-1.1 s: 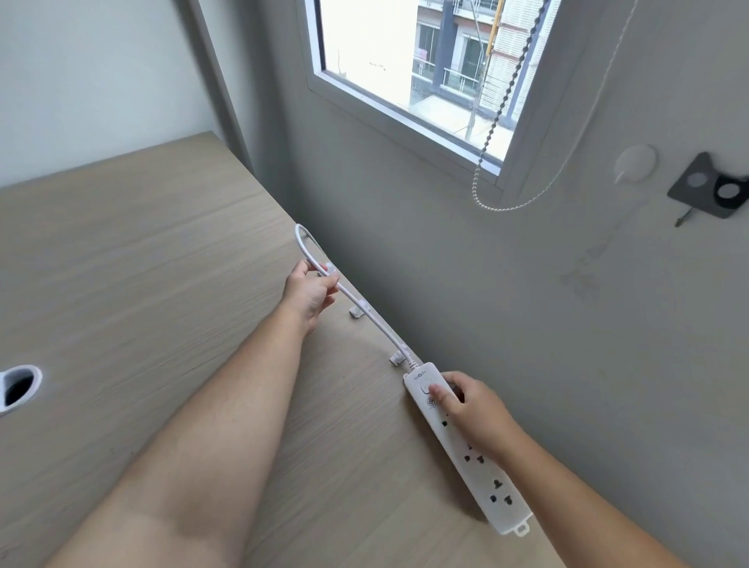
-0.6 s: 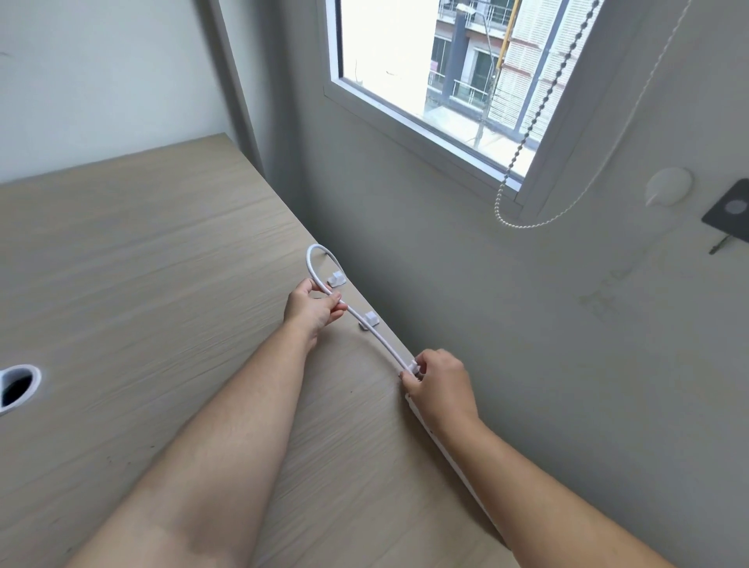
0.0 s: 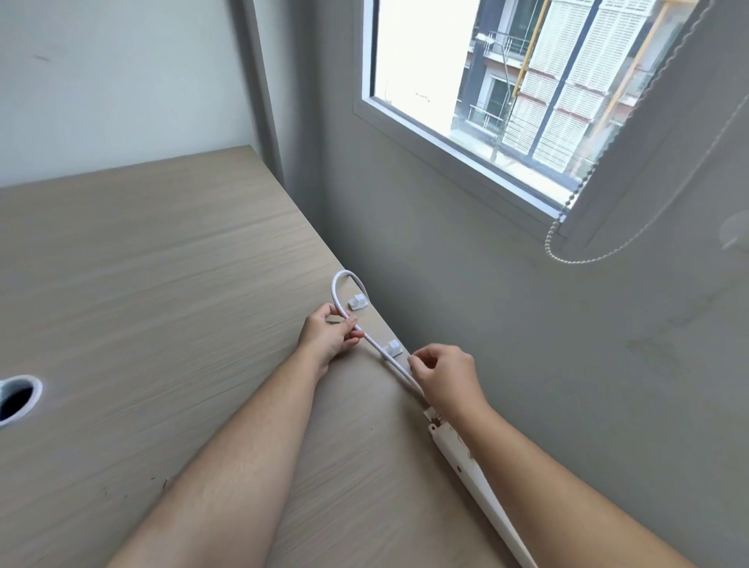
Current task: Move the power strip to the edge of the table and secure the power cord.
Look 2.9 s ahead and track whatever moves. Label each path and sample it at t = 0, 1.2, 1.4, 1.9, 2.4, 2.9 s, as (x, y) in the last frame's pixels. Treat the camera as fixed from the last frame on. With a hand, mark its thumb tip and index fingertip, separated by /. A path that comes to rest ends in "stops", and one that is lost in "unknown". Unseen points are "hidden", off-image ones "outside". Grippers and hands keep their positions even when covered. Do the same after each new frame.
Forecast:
white power cord: (364, 335) (378, 327) (375, 325) (371, 316) (377, 320) (389, 341)
left hand: (354, 317)/(349, 317) (370, 309)/(366, 311) (352, 288)/(348, 295) (344, 268)/(342, 274) (355, 272)/(346, 276) (378, 318)/(377, 326)
right hand: (411, 354)/(410, 363) (388, 344)/(408, 351) (383, 306)/(407, 328) (358, 297)/(376, 301) (354, 295)/(365, 303) (441, 320)/(434, 341)

